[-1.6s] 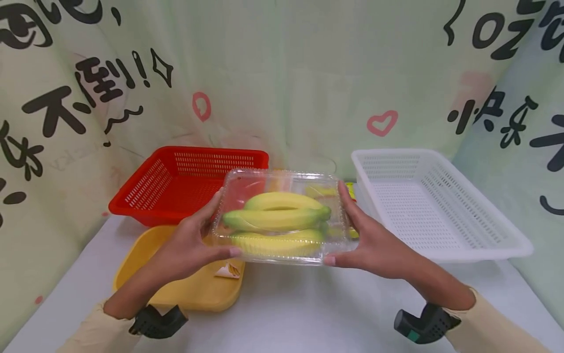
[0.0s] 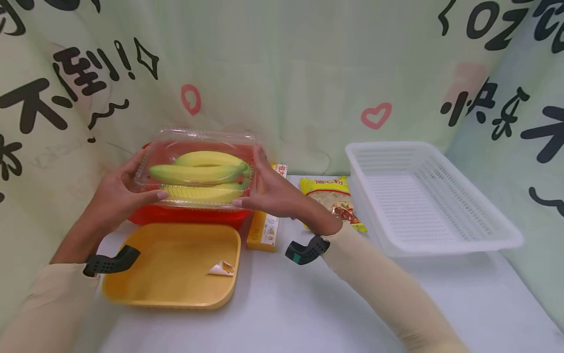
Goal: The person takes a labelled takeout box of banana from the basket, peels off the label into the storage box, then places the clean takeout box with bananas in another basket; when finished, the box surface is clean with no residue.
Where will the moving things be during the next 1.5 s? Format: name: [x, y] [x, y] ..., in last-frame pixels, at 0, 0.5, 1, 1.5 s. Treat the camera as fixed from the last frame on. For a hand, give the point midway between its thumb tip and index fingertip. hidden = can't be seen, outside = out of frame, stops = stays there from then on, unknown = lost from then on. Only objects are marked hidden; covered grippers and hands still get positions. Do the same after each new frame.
clear plastic takeout box of bananas: [198, 171] [192, 174] [193, 179] [197, 183]
left hand: [169, 169] [165, 167] [174, 176] [178, 180]
right hand: [252, 171] [240, 172] [239, 177] [239, 178]

